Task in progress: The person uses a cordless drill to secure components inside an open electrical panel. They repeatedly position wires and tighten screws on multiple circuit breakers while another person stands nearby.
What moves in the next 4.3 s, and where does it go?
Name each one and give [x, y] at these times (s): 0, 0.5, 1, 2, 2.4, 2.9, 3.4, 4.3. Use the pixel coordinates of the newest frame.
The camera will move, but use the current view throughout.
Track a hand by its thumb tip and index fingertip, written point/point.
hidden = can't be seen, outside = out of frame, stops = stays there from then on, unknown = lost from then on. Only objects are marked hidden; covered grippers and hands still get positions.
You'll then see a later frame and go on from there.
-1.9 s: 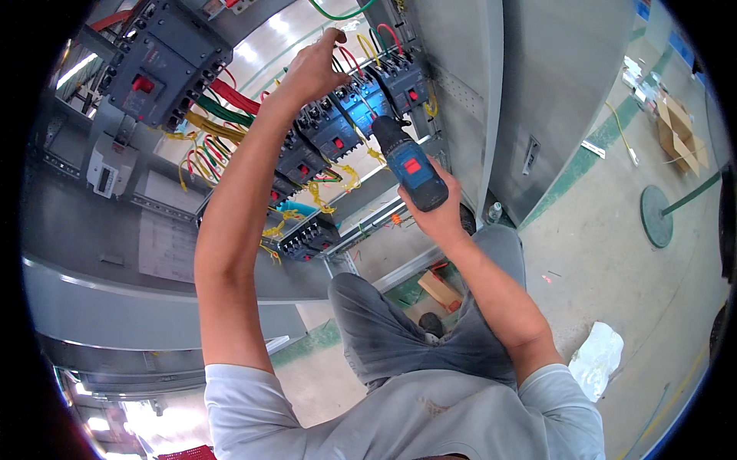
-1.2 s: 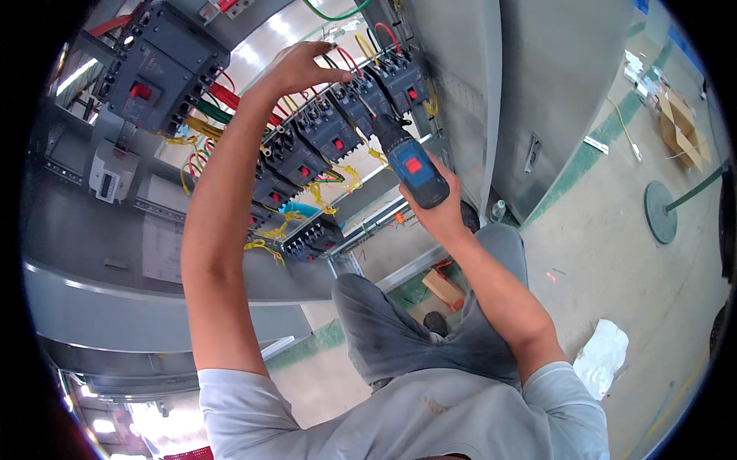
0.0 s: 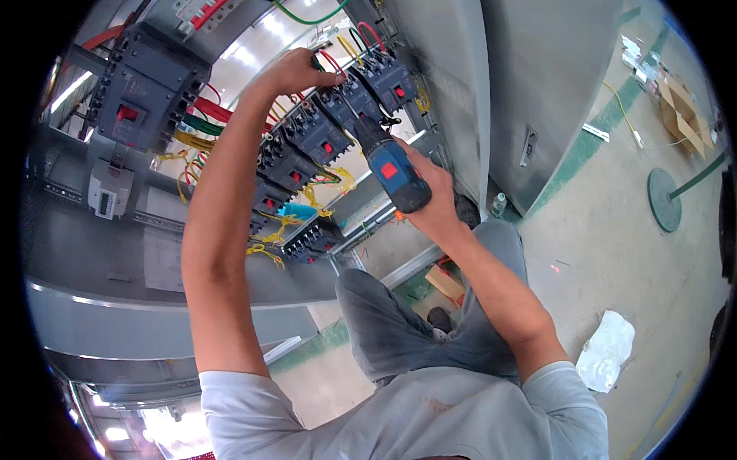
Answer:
blue and black cordless drill: [391, 168] [399, 183] [401, 161] [395, 170] [398, 177] [402, 178] [407, 178] [395, 177]
left hand: [344, 82]/[311, 77] [314, 65]/[300, 49] [323, 76]/[307, 48] [311, 104]/[326, 94] [313, 100]/[325, 94] [313, 74]/[302, 55] [328, 86]/[312, 67] [327, 87]/[315, 70]
right hand: [390, 185]/[395, 137] [402, 192]/[402, 147] [386, 186]/[395, 144] [379, 185]/[394, 139] [384, 190]/[400, 143] [387, 192]/[403, 144] [390, 191]/[406, 143] [389, 194]/[394, 164]

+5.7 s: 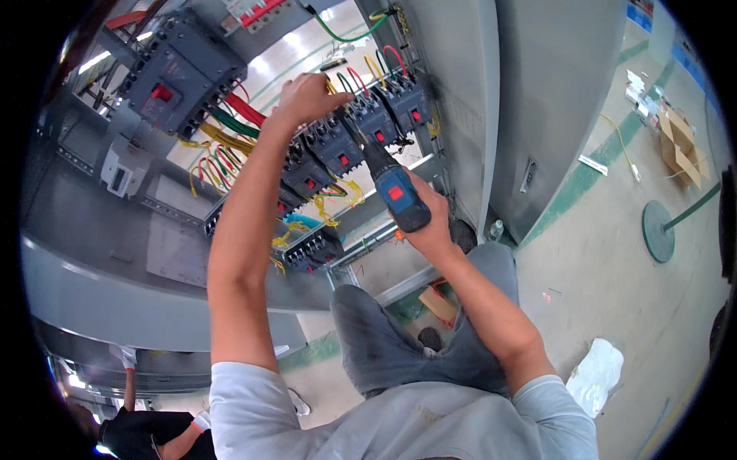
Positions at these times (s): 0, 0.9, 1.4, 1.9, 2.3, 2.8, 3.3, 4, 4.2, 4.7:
blue and black cordless drill: [396, 191] [389, 194] [391, 191] [399, 200] [416, 202] [407, 204] [413, 199] [417, 202] [414, 202] [435, 205]
left hand: [352, 98]/[322, 90] [350, 105]/[318, 97] [354, 115]/[320, 91] [361, 84]/[330, 66] [376, 89]/[351, 87] [354, 53]/[342, 59] [377, 78]/[364, 68] [402, 76]/[376, 59] [400, 77]/[375, 62] [346, 43]/[344, 66]
right hand: [394, 205]/[402, 166] [393, 208]/[399, 166] [392, 206]/[400, 162] [403, 215]/[410, 170] [412, 219]/[420, 182] [404, 219]/[412, 183] [409, 216]/[421, 177] [409, 222]/[417, 184] [405, 220]/[414, 185] [417, 224]/[424, 204]

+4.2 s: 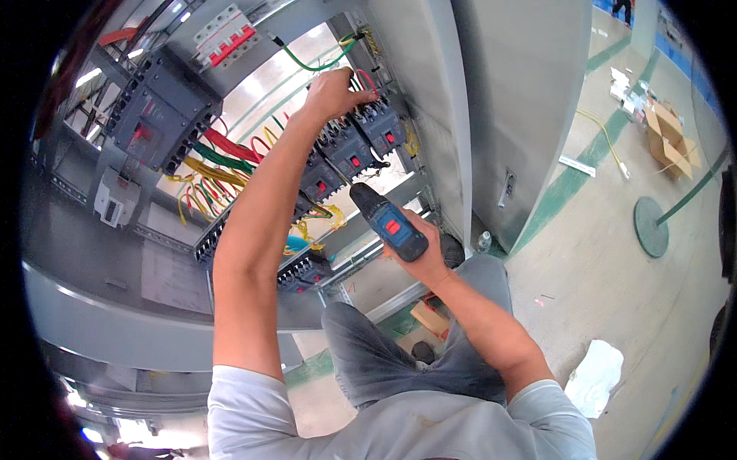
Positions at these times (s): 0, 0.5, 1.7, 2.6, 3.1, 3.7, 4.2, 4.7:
blue and black cordless drill: [391, 224] [413, 226] [381, 214] [372, 221] [378, 224] [370, 209] [344, 139] [378, 209]
left hand: [376, 99]/[352, 85] [321, 68]/[322, 89] [316, 126]/[299, 109] [312, 127]/[295, 111] stops
right hand: [383, 242]/[391, 208] [397, 245]/[403, 226] [364, 233]/[377, 197] [363, 239]/[370, 193] [366, 239]/[376, 195] [363, 231]/[365, 182] [344, 176]/[357, 158] [367, 231]/[373, 182]

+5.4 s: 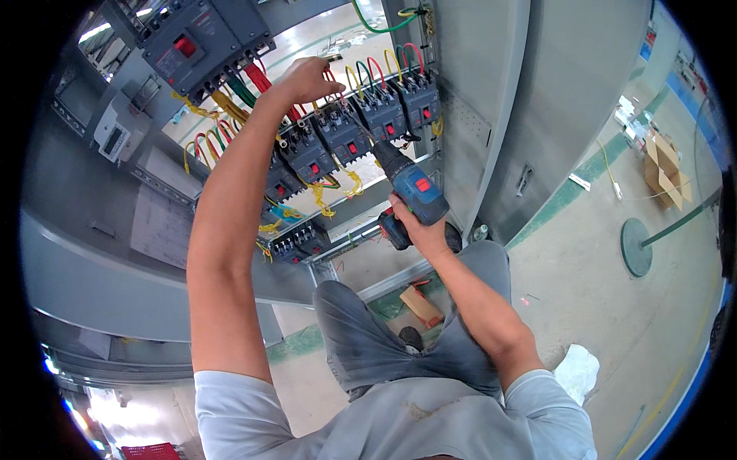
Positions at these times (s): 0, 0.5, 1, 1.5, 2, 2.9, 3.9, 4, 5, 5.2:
blue and black cordless drill: [415, 189] [410, 196] [417, 193] [421, 191] [415, 190] [418, 182] [404, 190] [408, 184] [404, 207] [411, 208]
left hand: [342, 90]/[324, 70] [343, 91]/[326, 73] [344, 91]/[327, 72] [346, 93]/[329, 76] [348, 97]/[330, 77] [348, 96]/[330, 78] [350, 98]/[335, 79] [349, 97]/[332, 76] [340, 93]/[335, 65] [345, 87]/[335, 56]
right hand: [394, 202]/[400, 184] [392, 208]/[411, 168] [397, 207]/[413, 171] [401, 204]/[404, 195] [397, 204]/[413, 168] [399, 208]/[411, 184] [395, 203]/[402, 182] [392, 203]/[401, 181] [389, 227]/[399, 206] [394, 227]/[403, 210]

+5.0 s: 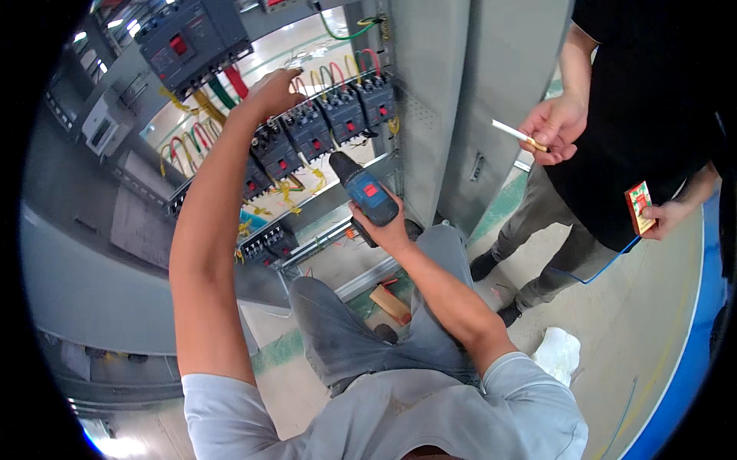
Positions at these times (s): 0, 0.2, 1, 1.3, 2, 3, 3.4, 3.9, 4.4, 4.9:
blue and black cordless drill: [365, 191] [371, 192] [414, 202] [405, 201] [393, 198] [386, 198] [382, 203] [390, 202] [388, 210] [389, 212]
white cigarette: [518, 135] [518, 135] [491, 134] [458, 397] [376, 458] stops
left hand: [304, 96]/[299, 72] [309, 89]/[301, 62] [466, 124]/[467, 123] [421, 393]/[436, 365] [316, 392]/[316, 389] [346, 359]/[344, 350] [345, 359]/[343, 350] [358, 369]/[356, 360] [351, 391]/[350, 382] [338, 409]/[337, 401]
right hand: [353, 210]/[360, 191] [357, 209]/[364, 195] [397, 215]/[399, 211] [388, 218]/[391, 216] [378, 211]/[382, 210] [376, 211]/[381, 205] [374, 216]/[379, 212] [377, 217]/[378, 213] [374, 226]/[377, 221] [376, 227]/[379, 223]

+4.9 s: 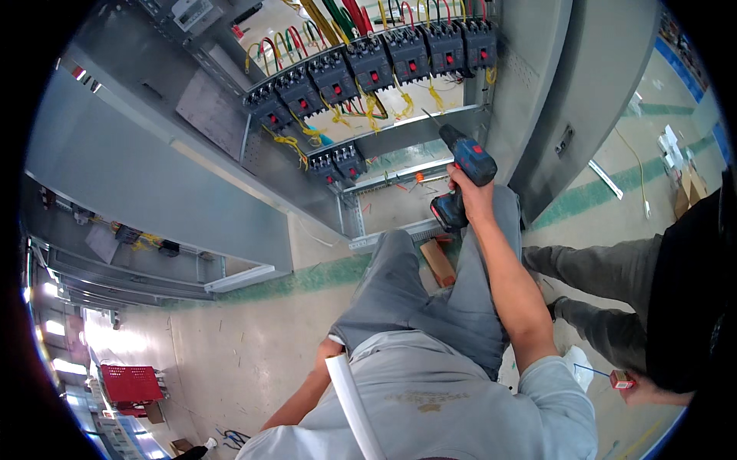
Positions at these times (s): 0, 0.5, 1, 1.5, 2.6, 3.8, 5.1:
small red lighter: hidden hidden [348, 269] [445, 222] [685, 249] hidden hidden
left hand: [346, 346]/[348, 337] [348, 362]/[349, 353] [349, 270]/[346, 266] [442, 234]/[447, 222] [611, 219]/[611, 186] [409, 242]/[407, 238] [404, 244]/[402, 241]

